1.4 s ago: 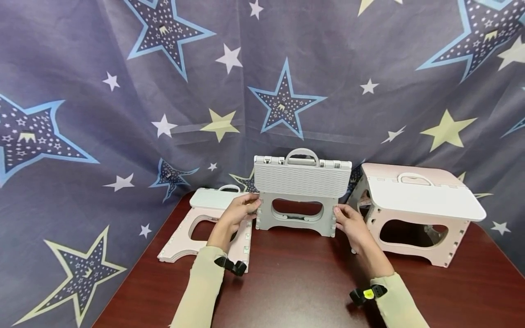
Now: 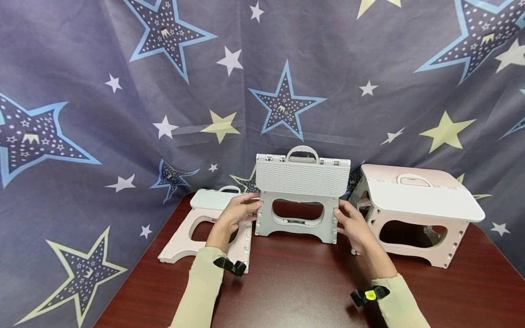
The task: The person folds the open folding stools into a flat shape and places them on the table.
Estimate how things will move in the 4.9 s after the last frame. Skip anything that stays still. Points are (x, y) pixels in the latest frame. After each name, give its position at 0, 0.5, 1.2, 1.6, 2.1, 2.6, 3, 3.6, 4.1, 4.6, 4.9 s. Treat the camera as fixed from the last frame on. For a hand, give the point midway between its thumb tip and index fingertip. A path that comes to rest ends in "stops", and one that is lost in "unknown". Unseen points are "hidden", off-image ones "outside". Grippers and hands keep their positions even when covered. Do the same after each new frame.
grey folding stool: (299, 196) (300, 196) (300, 195) (301, 198) (299, 198) (298, 201) (298, 204) (297, 208) (297, 212) stops
left hand: (254, 198) (254, 199) (255, 198) (256, 199) (255, 200) (255, 204) (256, 207) (258, 211) (256, 215) stops
right hand: (326, 204) (326, 205) (328, 205) (330, 207) (327, 208) (327, 210) (328, 214) (326, 220) (325, 227) stops

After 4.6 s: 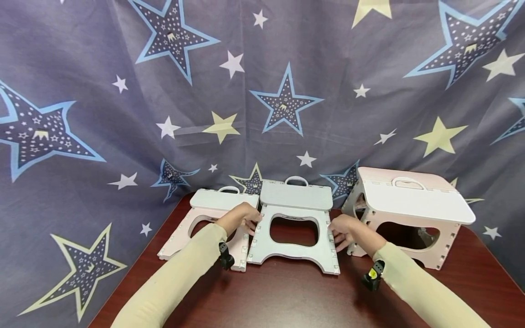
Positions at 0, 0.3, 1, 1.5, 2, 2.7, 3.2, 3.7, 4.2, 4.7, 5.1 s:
grey folding stool: (294, 215) (294, 217) (294, 220) (294, 223) (293, 224) (293, 224) (293, 227) stops
left hand: (255, 219) (254, 219) (254, 222) (253, 225) (253, 224) (253, 225) (253, 224) (252, 222) (251, 221) (257, 219) (270, 212)

